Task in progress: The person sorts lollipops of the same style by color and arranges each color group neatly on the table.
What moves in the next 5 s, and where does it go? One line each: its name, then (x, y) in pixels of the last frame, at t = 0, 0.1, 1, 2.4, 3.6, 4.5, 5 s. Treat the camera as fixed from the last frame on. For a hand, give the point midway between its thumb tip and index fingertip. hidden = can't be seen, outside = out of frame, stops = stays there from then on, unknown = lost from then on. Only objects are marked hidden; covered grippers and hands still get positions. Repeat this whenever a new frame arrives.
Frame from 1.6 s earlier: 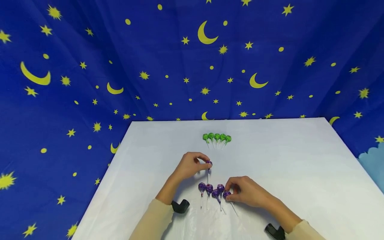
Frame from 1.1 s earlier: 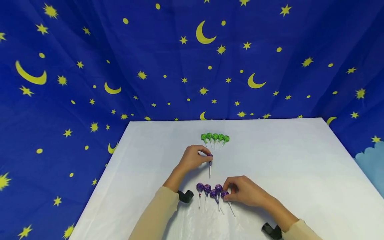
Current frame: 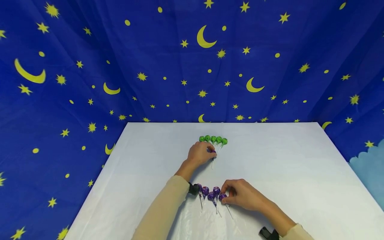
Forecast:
purple lollipop: (223, 197) (222, 197) (223, 197) (223, 198) (223, 198) (225, 190) (224, 180)
left hand: (214, 153) (214, 152) (211, 150) (201, 168) (198, 190) stops
right hand: (220, 199) (220, 199) (220, 198) (221, 199) (221, 199) (222, 192) (222, 181)

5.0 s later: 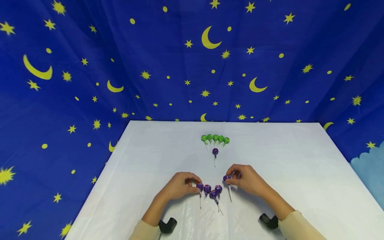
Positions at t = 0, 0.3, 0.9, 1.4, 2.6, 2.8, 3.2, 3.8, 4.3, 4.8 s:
purple lollipop: (227, 179) (226, 171) (224, 162) (224, 156) stops
right hand: (225, 179) (224, 172) (223, 163) (222, 155) (220, 152) (220, 152) (221, 152) (221, 162) (220, 175) (217, 186)

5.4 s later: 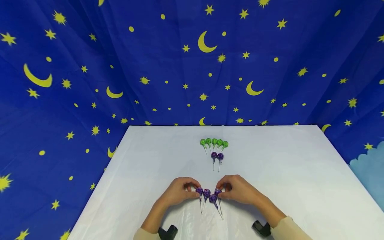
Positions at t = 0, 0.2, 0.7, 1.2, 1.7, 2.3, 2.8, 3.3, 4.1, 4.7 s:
purple lollipop: (199, 191) (199, 191) (198, 185) (201, 177) (203, 170) (206, 162) (206, 157) (208, 156) stops
left hand: (198, 192) (198, 191) (198, 186) (200, 178) (203, 170) (205, 162) (206, 157) (208, 155) (206, 153) (201, 162)

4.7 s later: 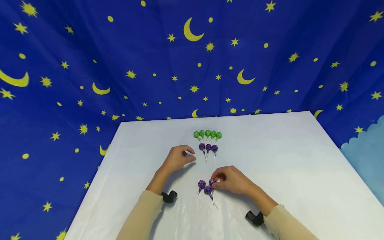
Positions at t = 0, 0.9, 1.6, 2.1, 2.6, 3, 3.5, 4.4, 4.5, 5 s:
purple lollipop: (212, 182) (212, 184) (212, 184) (212, 183) (213, 178) (217, 173) (219, 161) (221, 148) stops
left hand: (194, 156) (200, 184) stops
right hand: (211, 184) (210, 186) (211, 186) (210, 185) (212, 179) (216, 173) (217, 162) (219, 148) stops

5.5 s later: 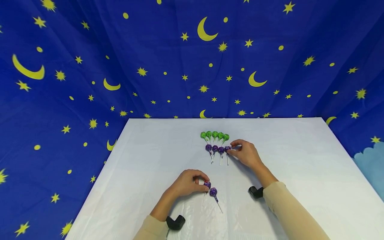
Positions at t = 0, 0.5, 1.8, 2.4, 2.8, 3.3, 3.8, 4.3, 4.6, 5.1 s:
purple lollipop: (207, 185) (207, 186) (207, 186) (208, 186) (208, 185) (205, 177) (202, 163) (202, 155) (202, 151) (203, 148)
left hand: (207, 186) (208, 186) (208, 186) (208, 185) (208, 184) (205, 176) (202, 163) (202, 154) (201, 151) (202, 147)
right hand: (228, 149) (224, 154) (212, 192) stops

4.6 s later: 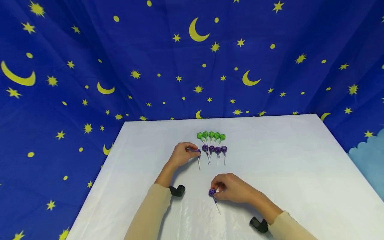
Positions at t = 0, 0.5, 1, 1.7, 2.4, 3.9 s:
purple lollipop: (212, 193) (212, 192) (212, 192) (213, 191) (218, 180) (231, 150)
right hand: (211, 193) (211, 193) (211, 193) (212, 192) (218, 181) (231, 150)

